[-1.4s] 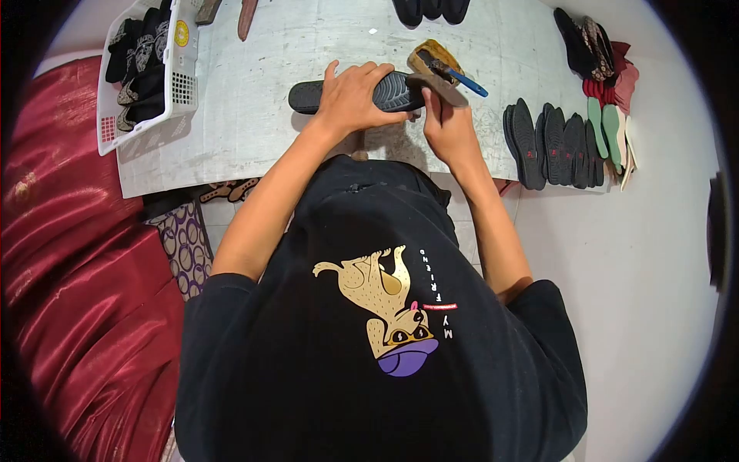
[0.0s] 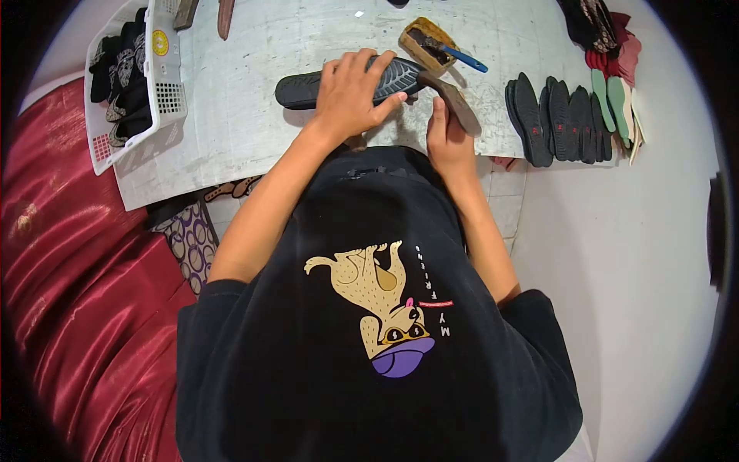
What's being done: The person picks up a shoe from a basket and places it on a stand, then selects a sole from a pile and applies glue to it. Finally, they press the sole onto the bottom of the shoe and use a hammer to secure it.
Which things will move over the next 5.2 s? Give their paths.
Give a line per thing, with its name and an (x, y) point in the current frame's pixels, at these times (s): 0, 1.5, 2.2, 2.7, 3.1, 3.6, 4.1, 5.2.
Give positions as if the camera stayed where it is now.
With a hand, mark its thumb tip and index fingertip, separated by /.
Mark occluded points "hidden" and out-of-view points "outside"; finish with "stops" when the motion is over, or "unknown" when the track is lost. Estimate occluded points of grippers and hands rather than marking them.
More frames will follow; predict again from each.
black shoe with treaded rubber sole: (352, 85) (348, 83) (336, 85) (337, 86) (341, 86) (346, 83) (353, 84) (370, 80)
cobbler's hammer with wooden handle: (450, 112) (439, 54) (400, 47) (387, 48) (421, 54) (436, 57) (462, 79) (460, 109)
left hand: (404, 99)/(394, 56) (373, 111)/(403, 86) (377, 114)/(397, 92) (374, 115)/(382, 105) (372, 110)/(388, 94) (376, 110)/(391, 90) (383, 109)/(384, 72) (402, 102)/(412, 56)
right hand: (434, 100)/(433, 92) (422, 54)/(431, 63) (378, 47)/(376, 48) (370, 54)/(374, 57) (393, 47)/(387, 41) (405, 59)/(411, 51) (420, 90)/(433, 59) (447, 94)/(451, 86)

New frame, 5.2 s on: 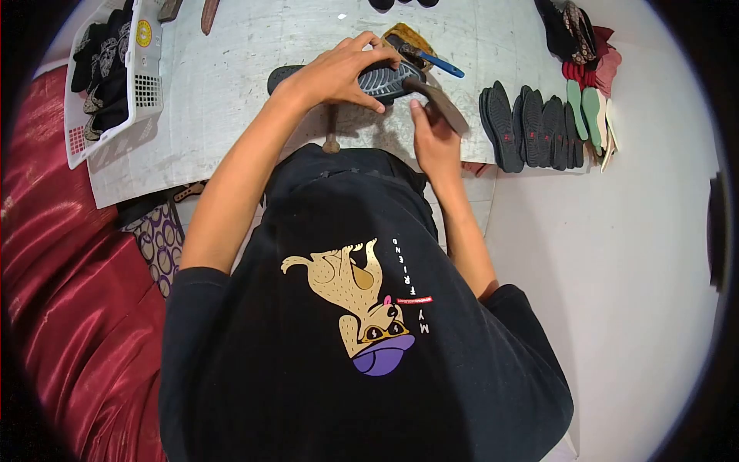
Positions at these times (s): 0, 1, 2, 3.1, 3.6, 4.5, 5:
cobbler's hammer with wooden handle: (435, 113) (449, 114) (413, 100) (406, 122) (382, 84) (378, 65) (375, 96)
left hand: (378, 105)/(392, 60) (396, 75)/(411, 68) (376, 55)/(384, 39) (362, 108)/(352, 57) (358, 107)/(350, 60) (318, 108)/(317, 68) (322, 101)/(321, 64)
right hand: (423, 98)/(428, 91) (432, 103)/(421, 106) (393, 98)/(398, 93) (382, 111)/(384, 98) (365, 90)/(364, 83) (358, 72)/(374, 78) (367, 103)/(359, 93)

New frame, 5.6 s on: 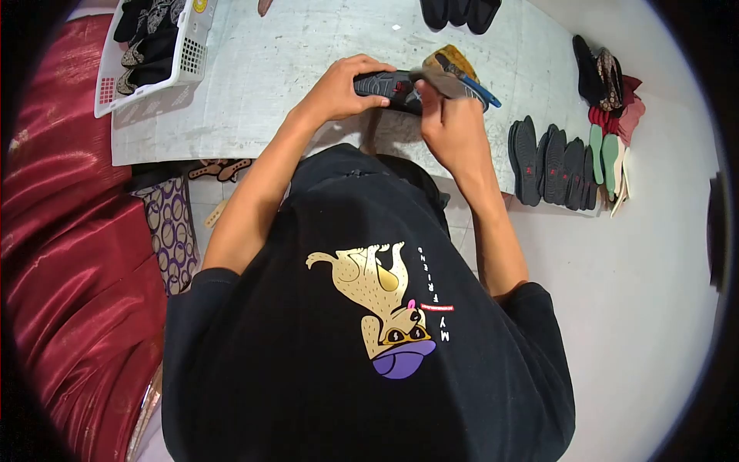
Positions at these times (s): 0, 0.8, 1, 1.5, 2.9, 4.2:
black shoe with treaded rubber sole: (412, 91) (421, 91) (428, 90) (431, 92) (448, 97) (445, 97)
left hand: (386, 110)/(394, 76) (390, 103)/(398, 71) (393, 97)/(400, 66) (397, 104)/(404, 70) (416, 116)/(415, 73) (414, 109)/(409, 71)
right hand: (418, 88)/(423, 87) (419, 71)/(423, 66) (418, 81)/(418, 79) (421, 94)/(425, 90) (433, 84)/(432, 87) (432, 95)/(439, 88)

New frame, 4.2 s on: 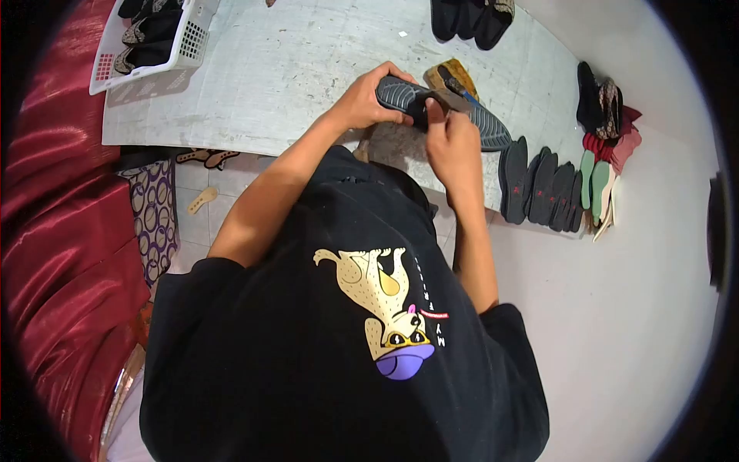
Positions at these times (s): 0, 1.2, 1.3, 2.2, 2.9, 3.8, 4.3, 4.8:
cobbler's hammer with wooden handle: (448, 109) (440, 146) (452, 141) (433, 136) (417, 132) (409, 109) (420, 102) (408, 104)
right hand: (432, 111)/(440, 105) (431, 175)/(439, 167) (437, 170)/(448, 159) (421, 164)/(432, 154) (408, 164)/(418, 145) (408, 145)/(414, 134) (419, 141)/(428, 131) (412, 144)/(423, 130)

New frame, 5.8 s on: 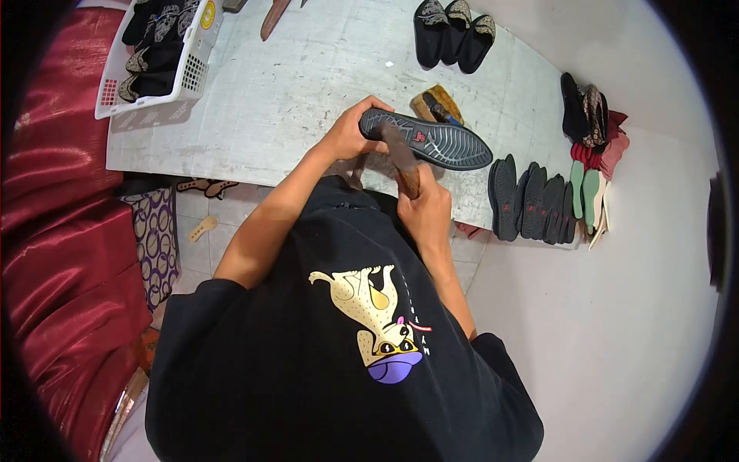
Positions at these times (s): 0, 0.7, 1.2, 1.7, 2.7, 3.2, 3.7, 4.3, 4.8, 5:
cobbler's hammer with wooden handle: (403, 159) (396, 154) (416, 140) (424, 148) (431, 151) (421, 152) (419, 160) (420, 164) (440, 176) (431, 169)
left hand: (393, 149)/(391, 112) (393, 149)/(391, 112) (393, 152)/(389, 115) (392, 151)/(389, 114) (398, 151)/(403, 115) (396, 151)/(404, 115) (393, 151)/(407, 116) (404, 155)/(424, 121) (406, 162)/(422, 123) (405, 161)/(424, 121)
right hand: (403, 180)/(412, 169) (401, 183)/(409, 173) (405, 170)/(417, 163) (408, 175)/(419, 165) (417, 173)/(427, 160) (413, 180)/(421, 168) (417, 191)/(425, 185) (418, 193)/(426, 188) (425, 195)/(435, 189) (420, 193)/(430, 179)

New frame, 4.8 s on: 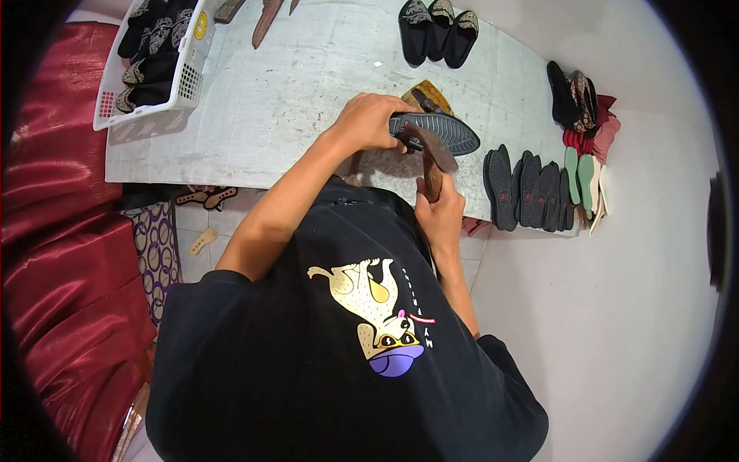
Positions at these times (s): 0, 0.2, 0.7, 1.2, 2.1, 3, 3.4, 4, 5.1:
black shoe with treaded rubber sole: (417, 131) (418, 131) (415, 130) (414, 130) (378, 122) stops
cobbler's hammer with wooden handle: (433, 164) (425, 158) (432, 156) (436, 146) (410, 131) (402, 137) (404, 126) (419, 135) (432, 134)
left hand: (399, 153)/(412, 115) (399, 153)/(413, 113) (397, 151)/(412, 115) (395, 147)/(405, 114) (355, 144)/(365, 107) (366, 149)/(370, 106) (365, 149)/(373, 106) (369, 150)/(374, 104) (376, 145)/(380, 104)
right hand: (420, 184)/(430, 177) (416, 182)/(424, 168) (420, 180)/(426, 165) (422, 167)/(430, 164) (404, 160)/(415, 154) (400, 164)/(410, 154) (405, 157)/(412, 145) (409, 170)/(419, 162) (418, 162)/(429, 161)

